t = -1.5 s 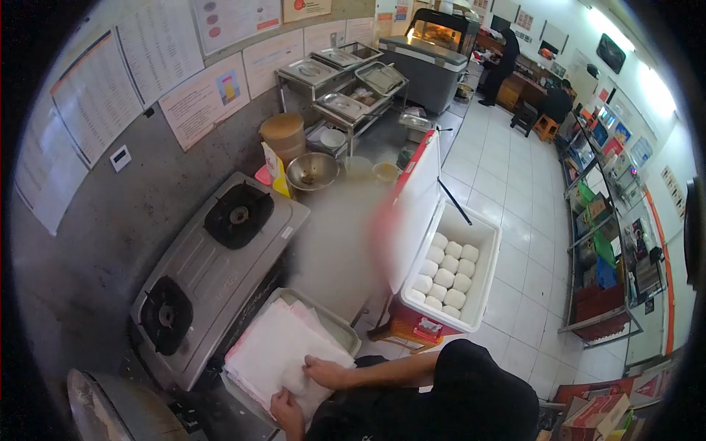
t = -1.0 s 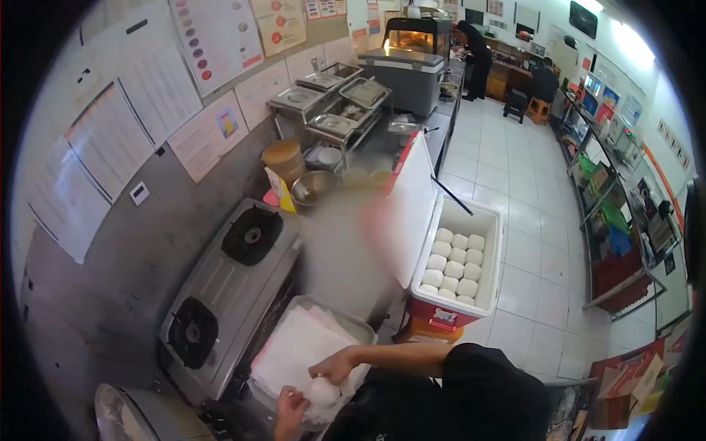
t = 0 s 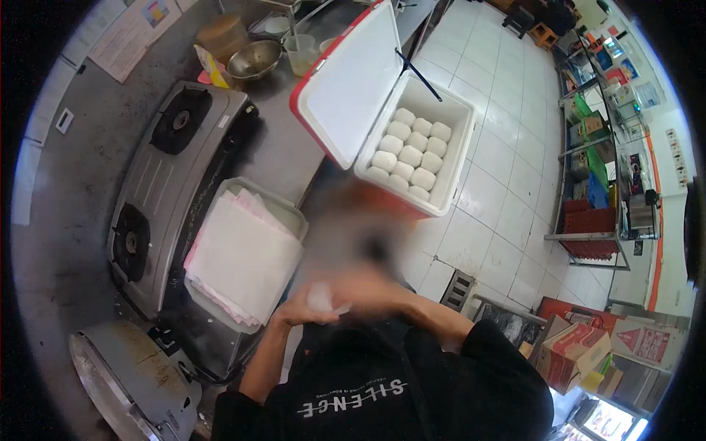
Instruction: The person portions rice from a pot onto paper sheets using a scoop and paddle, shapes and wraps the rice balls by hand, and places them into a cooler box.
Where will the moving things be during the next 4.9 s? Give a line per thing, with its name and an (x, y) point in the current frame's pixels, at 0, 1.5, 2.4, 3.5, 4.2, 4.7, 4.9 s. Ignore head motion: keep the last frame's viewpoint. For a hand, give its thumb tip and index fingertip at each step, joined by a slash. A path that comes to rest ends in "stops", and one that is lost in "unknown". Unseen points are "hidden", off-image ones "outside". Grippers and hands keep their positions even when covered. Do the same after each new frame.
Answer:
paper-wrapped rice ball: (323, 298) (381, 161) hidden hidden hidden hidden hidden
teal plastic rice scoop: hidden hidden outside (70, 336) (94, 327) (105, 319) (111, 319)
white plastic rice paddle: hidden hidden hidden (120, 429) (115, 399) (100, 380) (107, 387)
left hand: (331, 312)/(334, 284) (334, 243)/(334, 246) outside (127, 440)/outside (131, 419)/(131, 417) (100, 387)/(97, 385) (104, 382)/(102, 381)
right hand: (331, 305)/(336, 282) (368, 161)/(381, 172) (129, 427)/(129, 427) (77, 323)/(55, 302) (107, 323)/(98, 290) (116, 319)/(109, 296) (123, 326)/(117, 302)

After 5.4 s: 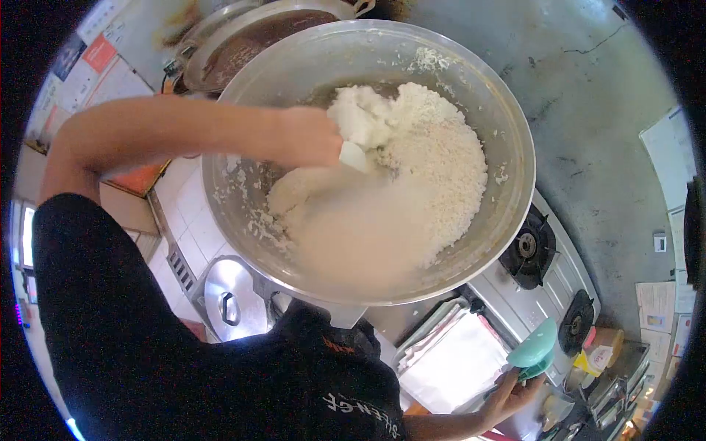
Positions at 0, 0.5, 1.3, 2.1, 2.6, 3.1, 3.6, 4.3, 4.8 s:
teal plastic rice scoop: (534, 349) (531, 369) (586, 334) (342, 159) (317, 193) (312, 206) (217, 60) (205, 94) (173, 163)
white plastic rice paddle: (353, 157) (342, 145) (322, 124) (98, 278) (186, 217) (218, 222) (216, 67) (309, 48) (347, 85)
left hand: (316, 150)/(318, 147) (441, 95)/(441, 91) (295, 169)/(297, 165) (104, 258)/(110, 234) (194, 246)/(202, 230) (222, 248)/(223, 233) (161, 128)/(167, 82) (282, 82)/(307, 73) (304, 77)/(313, 87)
right hand: (518, 367)/(536, 359) (514, 389)/(535, 382) (563, 359)/(586, 345) (406, 183)/(405, 167) (378, 216)/(395, 219) (352, 227)/(368, 228) (334, 108)/(344, 110) (350, 130)/(356, 134) (354, 177)/(354, 188)

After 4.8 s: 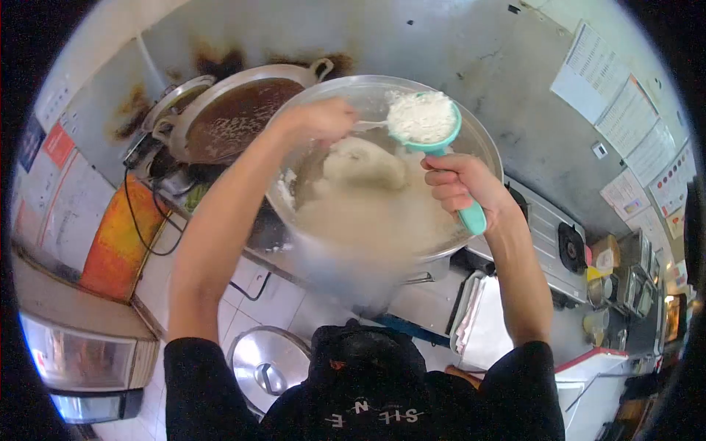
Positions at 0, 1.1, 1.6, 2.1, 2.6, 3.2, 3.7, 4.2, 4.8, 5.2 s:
teal plastic rice scoop: (428, 128) (524, 327) (540, 325) (526, 233) hidden hidden hidden hidden hidden hidden
white plastic rice paddle: (377, 123) hidden hidden hidden (366, 214) hidden hidden hidden hidden hidden
white paper rice wrapper: (488, 325) (493, 339) (486, 332) (478, 334) (494, 345) (498, 342) (503, 338) (501, 354) (494, 353) (476, 346)
left hand: (350, 121)/(348, 129) (488, 354)/(495, 327) (474, 363)/(475, 358) (485, 350)/(483, 348) (494, 345)/(498, 336) (484, 334)/(482, 337) (504, 353)/(509, 344) (500, 352)/(504, 343) (497, 346)/(500, 343) (481, 324)/(485, 317)
right hand: (430, 163)/(434, 167) (525, 344)/(541, 334) (539, 339)/(544, 334) (537, 233)/(532, 199) (513, 364)/(519, 352) (530, 349)/(528, 348) (522, 313)/(527, 304) (513, 346)/(512, 334) (521, 355)/(520, 347) (508, 329)/(506, 326)

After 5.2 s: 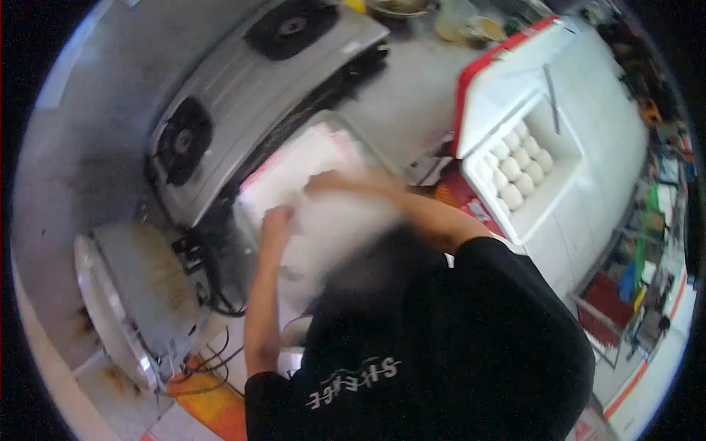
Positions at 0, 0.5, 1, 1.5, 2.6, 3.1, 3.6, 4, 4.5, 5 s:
white paper rice wrapper: (325, 234) (322, 242) (317, 269) (346, 287) (513, 189) (510, 190) hidden hidden hidden hidden
left hand: (295, 224)/(288, 217) (296, 238)/(294, 229) (301, 256)/(299, 243) (362, 293)/(359, 276) (452, 252)/(442, 241) (401, 324)/(404, 326) (157, 427)/(161, 425) (132, 356)/(132, 355) (134, 394)/(133, 391) (119, 355)/(116, 351)
right hand: (318, 196)/(316, 193) (338, 212)/(339, 208) (327, 279)/(308, 257) (367, 302)/(365, 284) (509, 190)/(511, 180) (503, 198)/(509, 194) (185, 305)/(184, 281) (120, 364)/(120, 362) (144, 353)/(145, 353) (105, 309)/(106, 306)

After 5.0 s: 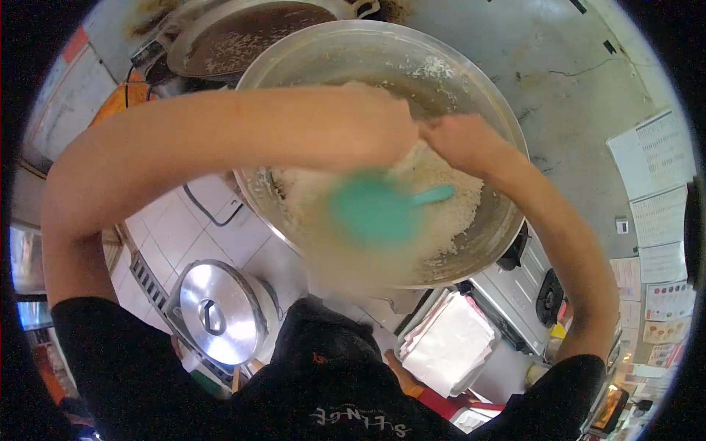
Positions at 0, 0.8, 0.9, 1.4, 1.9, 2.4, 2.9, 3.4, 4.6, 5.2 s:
teal plastic rice scoop: (373, 209) (380, 216) (380, 219) (349, 186) (348, 208) (368, 144) (440, 100) (476, 87) (503, 114) (500, 351)
white plastic rice paddle: hidden (165, 148) (167, 183) (232, 245) (227, 239) (197, 195) (421, 60) (450, 53) (399, 80) (472, 251)
left hand: (375, 158)/(375, 141) (170, 207)/(186, 189) (187, 235)/(199, 218) (268, 281)/(267, 254) (269, 276)/(270, 256) (214, 229)/(217, 216) (391, 96)/(399, 89) (410, 109)/(416, 98) (373, 102)/(371, 103) (459, 397)/(472, 388)
right hand: (438, 142)/(434, 136) (408, 210)/(396, 197) (403, 206)/(393, 195) (377, 182)/(369, 165) (376, 217)/(379, 217) (380, 166)/(377, 164) (435, 134)/(444, 140) (476, 126)/(491, 134) (508, 157)/(518, 176) (505, 366)/(493, 345)

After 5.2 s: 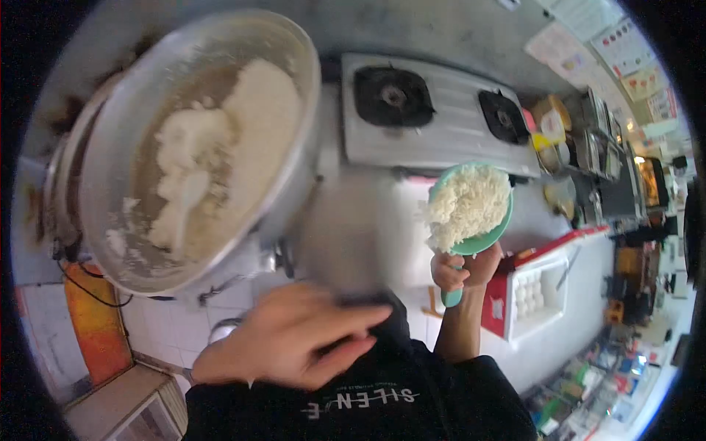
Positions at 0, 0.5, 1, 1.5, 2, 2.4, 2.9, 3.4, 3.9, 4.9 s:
teal plastic rice scoop: (472, 209) (458, 233) (467, 220) (205, 135) (170, 197) hidden hidden hidden hidden hidden
white paper rice wrapper: (414, 232) (433, 251) (450, 255) (419, 254) (439, 252) (446, 251) (448, 250) (453, 247) (449, 255) (433, 263)
left hand: (357, 335)/(374, 312) (421, 276)/(417, 230) (442, 288)/(443, 243) (415, 280)/(414, 275) (429, 285)/(426, 278) (419, 270)/(420, 262) (427, 245)/(424, 248) (454, 272)/(463, 262) (443, 270)/(443, 262) (432, 250)/(432, 241)
right hand: (481, 224)/(451, 211) (474, 252)/(488, 235) (491, 240)/(491, 230) (336, 182)/(303, 121) (453, 269)/(451, 256) (475, 274)/(473, 266) (475, 250)/(472, 252) (451, 216)/(452, 203) (459, 259)/(455, 242) (463, 247)/(460, 240)

